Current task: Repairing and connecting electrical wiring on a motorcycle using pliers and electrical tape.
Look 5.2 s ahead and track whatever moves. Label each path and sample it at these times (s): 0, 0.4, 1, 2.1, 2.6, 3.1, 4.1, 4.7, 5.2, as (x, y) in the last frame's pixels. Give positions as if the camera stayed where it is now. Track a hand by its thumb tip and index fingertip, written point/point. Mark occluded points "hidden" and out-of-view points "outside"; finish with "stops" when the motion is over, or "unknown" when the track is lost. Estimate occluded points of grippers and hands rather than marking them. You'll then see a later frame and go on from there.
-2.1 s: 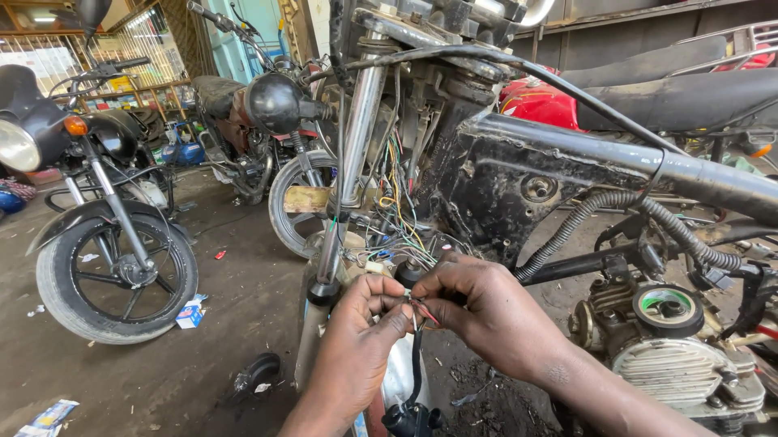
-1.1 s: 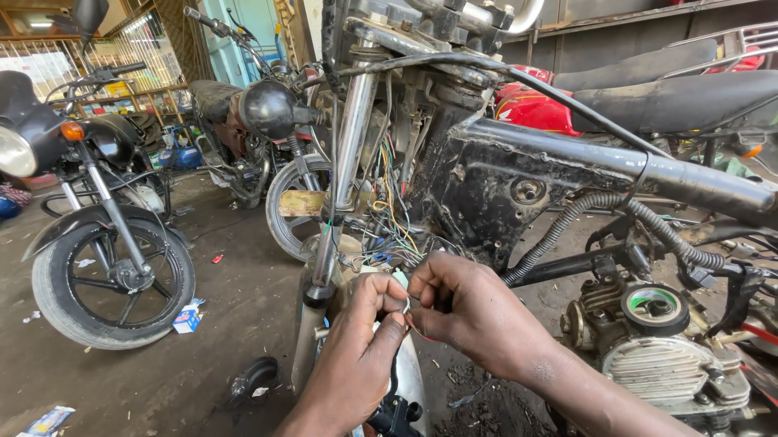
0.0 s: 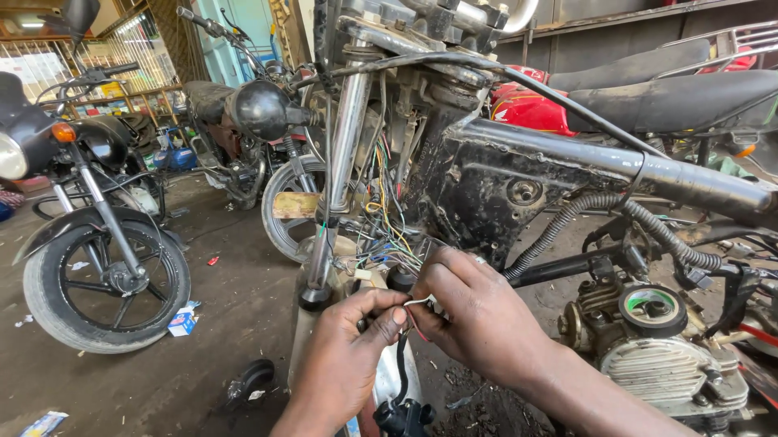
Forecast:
black ignition switch with cable and white connector: (402, 415) (402, 408) (367, 409) (378, 402) (387, 408) (394, 411) (386, 423) (418, 399) (387, 414)
red and orange harness wires: (417, 320) (412, 316) (401, 298) (401, 297) (416, 294) (410, 291) (394, 294) (398, 291) (391, 295)
left hand: (405, 314)/(414, 302) (396, 311)/(398, 308) (356, 293)/(365, 307) (367, 311)/(358, 283) (392, 301)/(382, 284) (404, 303)/(385, 282) (387, 304)/(375, 282) (379, 303)/(387, 307) (384, 304)/(364, 288)
right hand: (409, 304)/(425, 296) (412, 306)/(417, 301) (419, 289)/(421, 283) (423, 338)/(423, 343) (424, 336)/(443, 336) (435, 304)/(405, 296) (410, 326)/(410, 323) (417, 312)/(411, 306) (411, 314)/(408, 309)

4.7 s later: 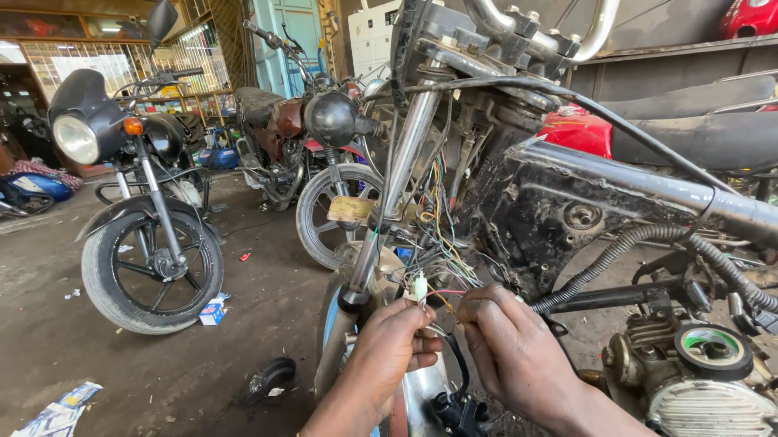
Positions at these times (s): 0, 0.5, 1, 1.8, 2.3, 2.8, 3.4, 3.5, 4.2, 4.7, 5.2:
black ignition switch with cable and white connector: (458, 413) (429, 422) (434, 419) (459, 419) (459, 419) (459, 419) hidden hidden hidden hidden hidden
red and orange harness wires: (447, 302) (442, 305) (438, 303) (447, 294) (450, 291) (479, 281) (456, 282) (456, 281) (458, 280) (452, 281) (456, 276)
left hand: (425, 312)/(432, 317) (433, 313)/(413, 295) (443, 304)/(425, 295) unknown
right hand: (469, 324)/(462, 318) (463, 325)/(460, 321) (456, 329)/(445, 319) (474, 317)/(460, 315) (461, 319)/(462, 317) (493, 301)/(494, 297) (479, 306)/(484, 310) (476, 308)/(480, 312) (478, 304)/(477, 299) (475, 306)/(457, 278) (489, 301)/(472, 295)

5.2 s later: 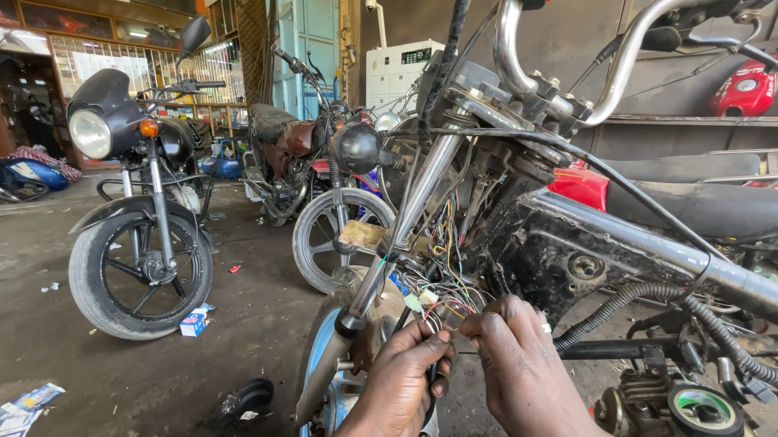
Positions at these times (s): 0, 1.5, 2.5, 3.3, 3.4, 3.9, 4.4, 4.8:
red and orange harness wires: (450, 312) (444, 321) (447, 322) (452, 331) (453, 331) (454, 330) (455, 337) (452, 330)
left hand: (448, 334)/(447, 334) (444, 343)/(445, 338) (449, 353)/(442, 359) (443, 350)/(437, 352) (444, 354)/(432, 355) (443, 362)/(451, 349) (438, 354)/(446, 344) (442, 356)/(452, 347)
right hand: (481, 340)/(464, 333) (457, 347)/(453, 351) (462, 352)/(460, 339) (465, 353)/(453, 338) (469, 353)/(453, 340) (458, 358)/(458, 370) (457, 352)/(463, 369) (456, 359)/(453, 344)

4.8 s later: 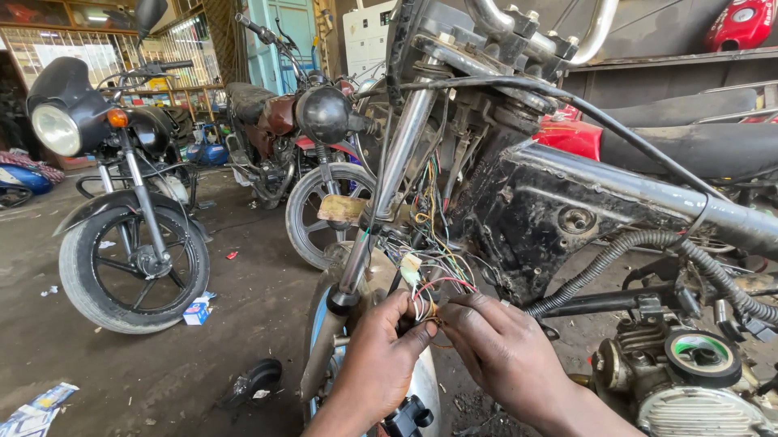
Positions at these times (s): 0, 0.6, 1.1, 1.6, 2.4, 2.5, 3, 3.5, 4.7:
black ignition switch with cable and white connector: (407, 416) (411, 423) (410, 423) (409, 427) outside outside outside outside (420, 420)
red and orange harness wires: (442, 297) (450, 303) (449, 302) (446, 305) (440, 290) (435, 295) (453, 301) (442, 301) (451, 313)
left hand: (434, 324)/(444, 315) (432, 331)/(417, 330) (437, 330)/(429, 329) (439, 332)/(429, 328) (428, 340)/(427, 337) (434, 342)/(428, 338) (416, 341)/(412, 339) (426, 336)/(416, 335) (413, 325)/(393, 327)
right hand: (447, 327)/(443, 312) (451, 327)/(456, 336) (466, 325)/(462, 317) (459, 324)/(441, 311) (441, 334)/(448, 336) (442, 327)/(450, 333) (438, 335)/(452, 338) (440, 333)/(430, 322) outside/(430, 396)

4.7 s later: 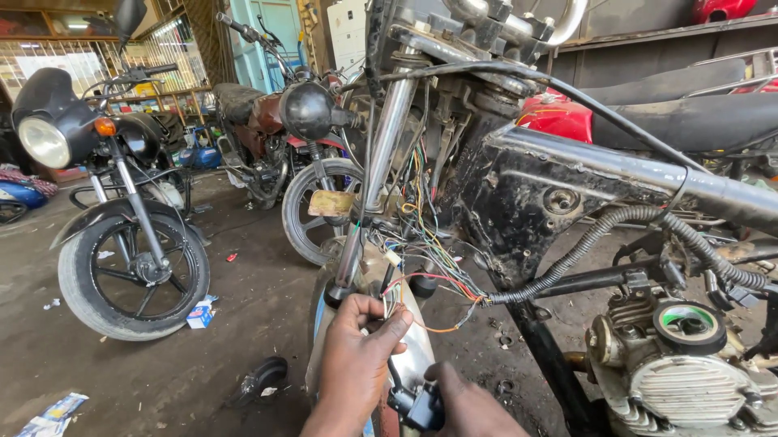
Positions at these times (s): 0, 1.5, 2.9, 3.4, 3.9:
black ignition switch with cable and white connector: (419, 407) (432, 369) hidden hidden (431, 376)
red and orange harness wires: (442, 301) (435, 269) stops
left hand: (407, 315)/(388, 318) (394, 333)/(400, 338) unknown
right hand: (426, 432)/(429, 384) (470, 398)/(487, 369) outside outside (456, 389)/(445, 363)

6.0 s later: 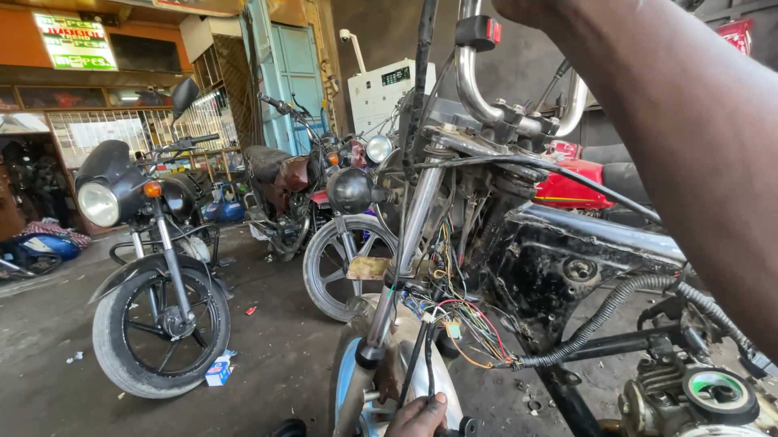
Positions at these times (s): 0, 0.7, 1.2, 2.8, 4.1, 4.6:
black ignition switch with cable and white connector: (455, 430) (451, 430) (450, 433) (418, 412) hidden (417, 417)
black electrical tape roll with green core: (718, 395) (718, 395) (718, 395) (718, 395) hidden (462, 398)
red and orange harness wires: (473, 335) (473, 335) (473, 335) (467, 362) stops
left hand: (442, 389)/(442, 426) (435, 382)/(433, 413) (419, 375)/(421, 389) (411, 378)/(414, 385) (429, 376)/(436, 372) (446, 399)/(434, 378)
right hand: (472, 2)/(466, 10) (503, 78)/(511, 79) (513, 426)/(510, 434) outside outside (460, 391)/(444, 379)

